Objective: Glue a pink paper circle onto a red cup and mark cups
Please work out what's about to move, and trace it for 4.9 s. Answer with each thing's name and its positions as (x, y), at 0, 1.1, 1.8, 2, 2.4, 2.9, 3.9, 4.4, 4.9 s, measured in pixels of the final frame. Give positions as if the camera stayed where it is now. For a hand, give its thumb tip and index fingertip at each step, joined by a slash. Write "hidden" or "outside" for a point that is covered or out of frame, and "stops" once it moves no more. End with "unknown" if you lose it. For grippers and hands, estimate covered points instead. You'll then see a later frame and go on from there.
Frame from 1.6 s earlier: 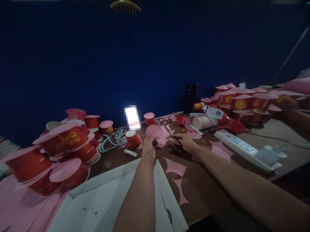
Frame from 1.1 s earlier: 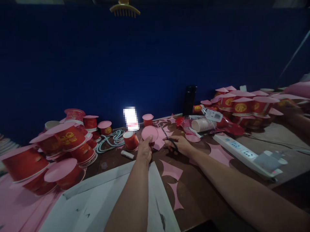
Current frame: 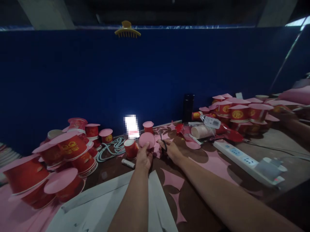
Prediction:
black scissors: (163, 143) (159, 149) stops
right hand: (159, 139)/(158, 142) (154, 152)/(154, 152) stops

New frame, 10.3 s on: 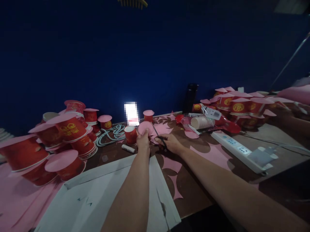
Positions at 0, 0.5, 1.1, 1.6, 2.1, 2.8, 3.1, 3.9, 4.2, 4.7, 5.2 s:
pink paper circle with backing sheet: (146, 129) (147, 129) (147, 128) (147, 129) (148, 129) (148, 129) (148, 129) (149, 128) (149, 128) (149, 129) (153, 125)
right hand: (155, 140)/(155, 141) (156, 139)/(156, 141) (156, 139)/(155, 141) (156, 139)/(155, 139) (157, 137)/(156, 139) (157, 137)/(157, 139) (157, 137)/(158, 141) (157, 138)/(156, 138) (158, 137)/(157, 138) (158, 137)/(158, 140) (158, 134)/(160, 138)

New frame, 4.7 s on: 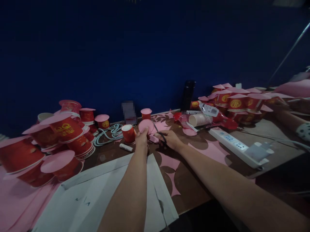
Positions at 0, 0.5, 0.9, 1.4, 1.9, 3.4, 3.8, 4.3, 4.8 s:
pink paper circle with backing sheet: (146, 128) (150, 124) (154, 121) (154, 121) (151, 121) (145, 127) stops
right hand: (155, 135)/(155, 138) (155, 132)/(157, 136) (156, 128)/(157, 131) (156, 129)/(156, 131) (157, 131)/(155, 132) (155, 137)/(154, 137) stops

